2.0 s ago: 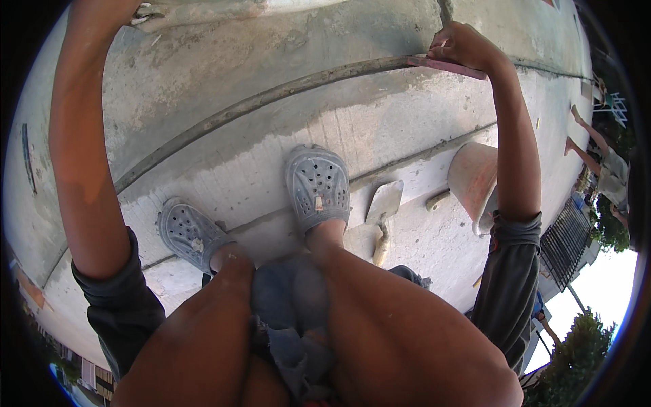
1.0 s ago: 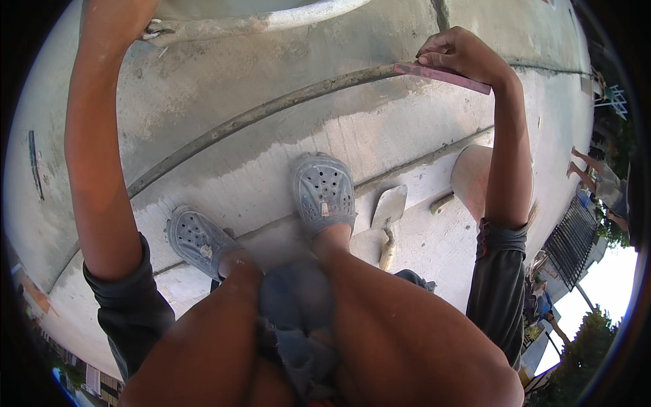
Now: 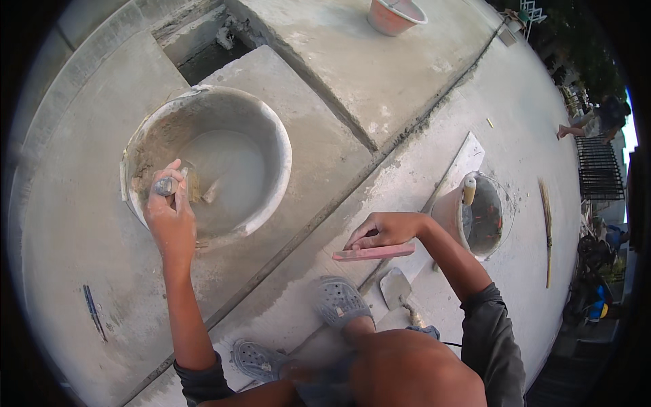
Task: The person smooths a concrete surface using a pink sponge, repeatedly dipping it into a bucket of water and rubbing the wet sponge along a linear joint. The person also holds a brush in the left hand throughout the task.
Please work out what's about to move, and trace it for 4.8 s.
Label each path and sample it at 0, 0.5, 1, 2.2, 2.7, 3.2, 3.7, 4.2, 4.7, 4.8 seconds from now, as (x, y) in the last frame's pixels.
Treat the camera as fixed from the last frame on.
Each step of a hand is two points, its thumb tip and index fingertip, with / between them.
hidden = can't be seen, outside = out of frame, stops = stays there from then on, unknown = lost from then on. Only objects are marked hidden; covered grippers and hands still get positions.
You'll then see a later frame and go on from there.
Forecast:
pink sponge float: (373, 252) (407, 145) (400, 137) (394, 144) (383, 155) (381, 164) (385, 189) (370, 209) (366, 227) (368, 232)
left hand: (176, 180)/(179, 179) (170, 177)/(172, 175) (171, 173)/(171, 169) (175, 169)/(174, 164) (175, 169)/(172, 163) (175, 168)/(173, 163) (173, 171)/(173, 168) (167, 174)/(168, 173) (163, 175)/(161, 174) (165, 174)/(163, 171)
right hand: (362, 240)/(352, 237) (395, 138)/(395, 137) (393, 130)/(392, 132) (385, 138)/(382, 140) (372, 150)/(371, 150) (362, 160)/(363, 158) (373, 173)/(366, 171) (371, 203)/(365, 191) (368, 221)/(359, 209) (367, 222)/(358, 210)

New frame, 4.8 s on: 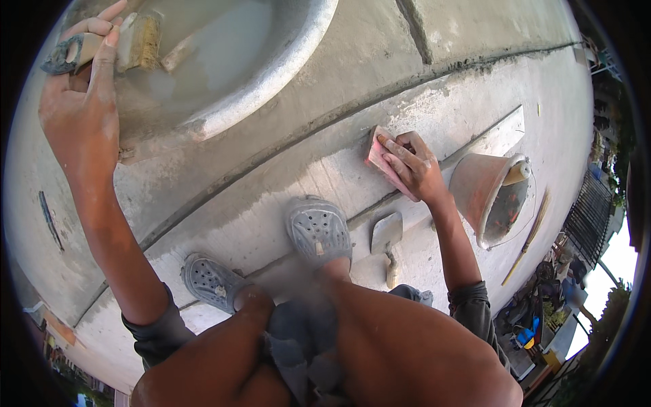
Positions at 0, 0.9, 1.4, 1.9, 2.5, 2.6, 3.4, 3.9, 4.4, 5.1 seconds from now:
pink sponge float: (389, 163) (415, 124) (440, 107) (379, 174) (249, 238) (372, 153) (458, 77) (446, 81) (434, 86) (467, 73)
paint brush: (114, 48) (116, 43) (120, 46) (112, 47) (78, 40) (96, 46) (106, 34) (135, 32) (147, 34) (147, 39)
left hand: (109, 32)/(109, 26) (111, 34)/(116, 31) (113, 41)/(118, 38) (112, 43)/(115, 39) (68, 57)/(66, 61) (90, 51)/(90, 51) (110, 29)/(112, 26) (102, 19)/(103, 11) (114, 19)/(113, 12) (105, 23)/(99, 19)
right hand: (392, 150)/(388, 131) (417, 115)/(419, 98) (446, 95)/(448, 82) (387, 147)/(377, 130) (248, 144)/(231, 80) (392, 109)/(391, 70) (452, 66)/(454, 58) (440, 69)/(449, 66) (428, 76)/(434, 68) (461, 64)/(467, 58)

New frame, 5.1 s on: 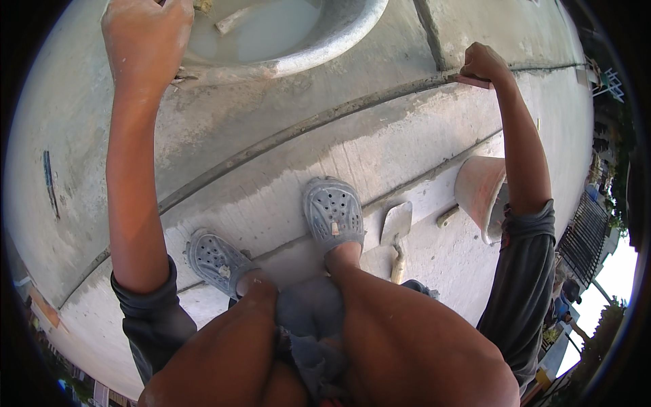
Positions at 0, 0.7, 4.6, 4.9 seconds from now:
pink sponge float: (471, 81) (470, 33) (470, 106) (539, 216)
paint brush: (201, 4) outside (142, 6) (157, 13)
left hand: outside outside outside (145, 7)/(144, 13)
right hand: (466, 73)/(472, 68) outside (460, 91)/(452, 85) (547, 202)/(539, 193)

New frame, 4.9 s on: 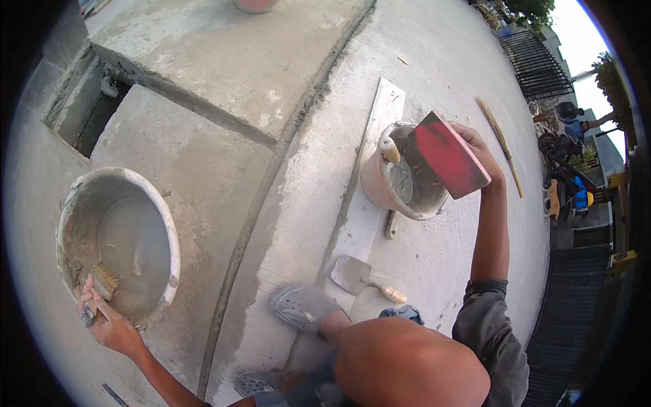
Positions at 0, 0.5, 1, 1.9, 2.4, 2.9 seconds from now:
pink sponge float: (449, 155) (404, 185) (429, 192) (329, 189) (314, 178) (305, 181)
right hand: (443, 136)/(431, 136) (404, 172)/(402, 178) (434, 180)/(423, 177) (329, 172)/(316, 171) (306, 160)/(296, 154) (308, 167)/(294, 157)

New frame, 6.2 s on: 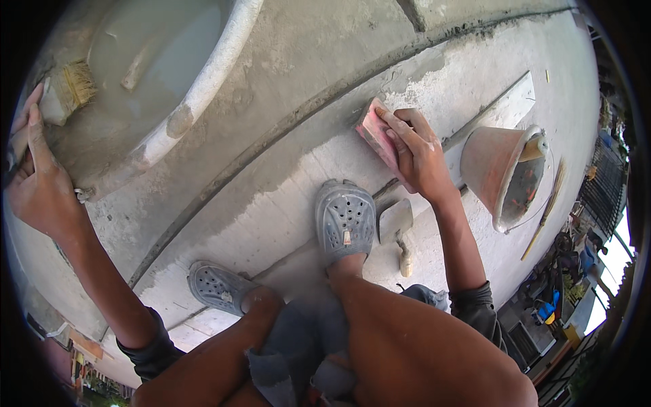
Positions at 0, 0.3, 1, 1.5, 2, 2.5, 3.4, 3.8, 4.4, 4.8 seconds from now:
pink sponge float: (381, 142) (372, 137) (378, 109) (357, 157) (440, 61) (451, 56) outside (104, 104) (461, 3) (485, 35)
paint brush: (53, 106) (53, 102) (55, 98) (50, 110) (55, 109) (58, 107) hidden hidden (69, 96) (56, 82)
left hand: (31, 105)/(30, 107) (33, 104)/(33, 104) (35, 102)/(38, 100) (39, 104)/(43, 103) (48, 112)/(46, 114) (48, 113)/(46, 111) unknown
right hand: (400, 123)/(391, 99) (387, 130)/(374, 108) (384, 119)/(376, 89) (370, 149)/(353, 122) (447, 70)/(446, 50) (457, 63)/(455, 45) unknown

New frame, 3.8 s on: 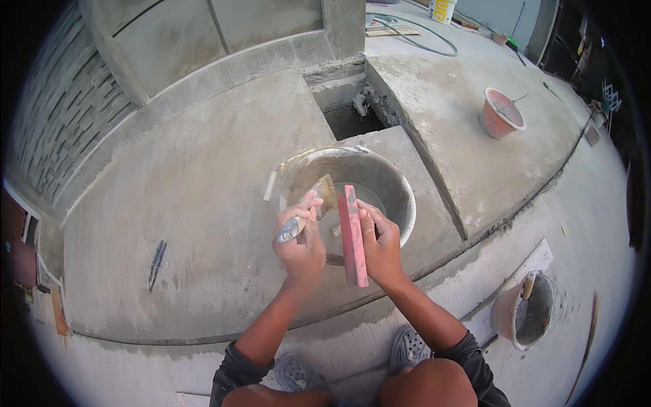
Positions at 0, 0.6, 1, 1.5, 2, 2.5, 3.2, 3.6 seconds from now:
pink sponge float: (353, 235) (462, 226) (498, 229) (488, 233) (478, 238) (475, 243) (461, 253) (430, 222)
left hand: (315, 215)/(313, 217) (315, 209)/(318, 210) (316, 204)/(319, 205) (318, 205)/(320, 205) (316, 202)/(317, 204) (320, 203)/(320, 205) (322, 203)/(321, 204) (318, 214)/(313, 214)
right hand: (366, 205)/(357, 195) (460, 201)/(449, 204) (488, 225)/(488, 225) (482, 230)/(484, 230) (472, 235)/(474, 236) (467, 238)/(471, 230) (447, 247)/(453, 238) (430, 196)/(418, 187)

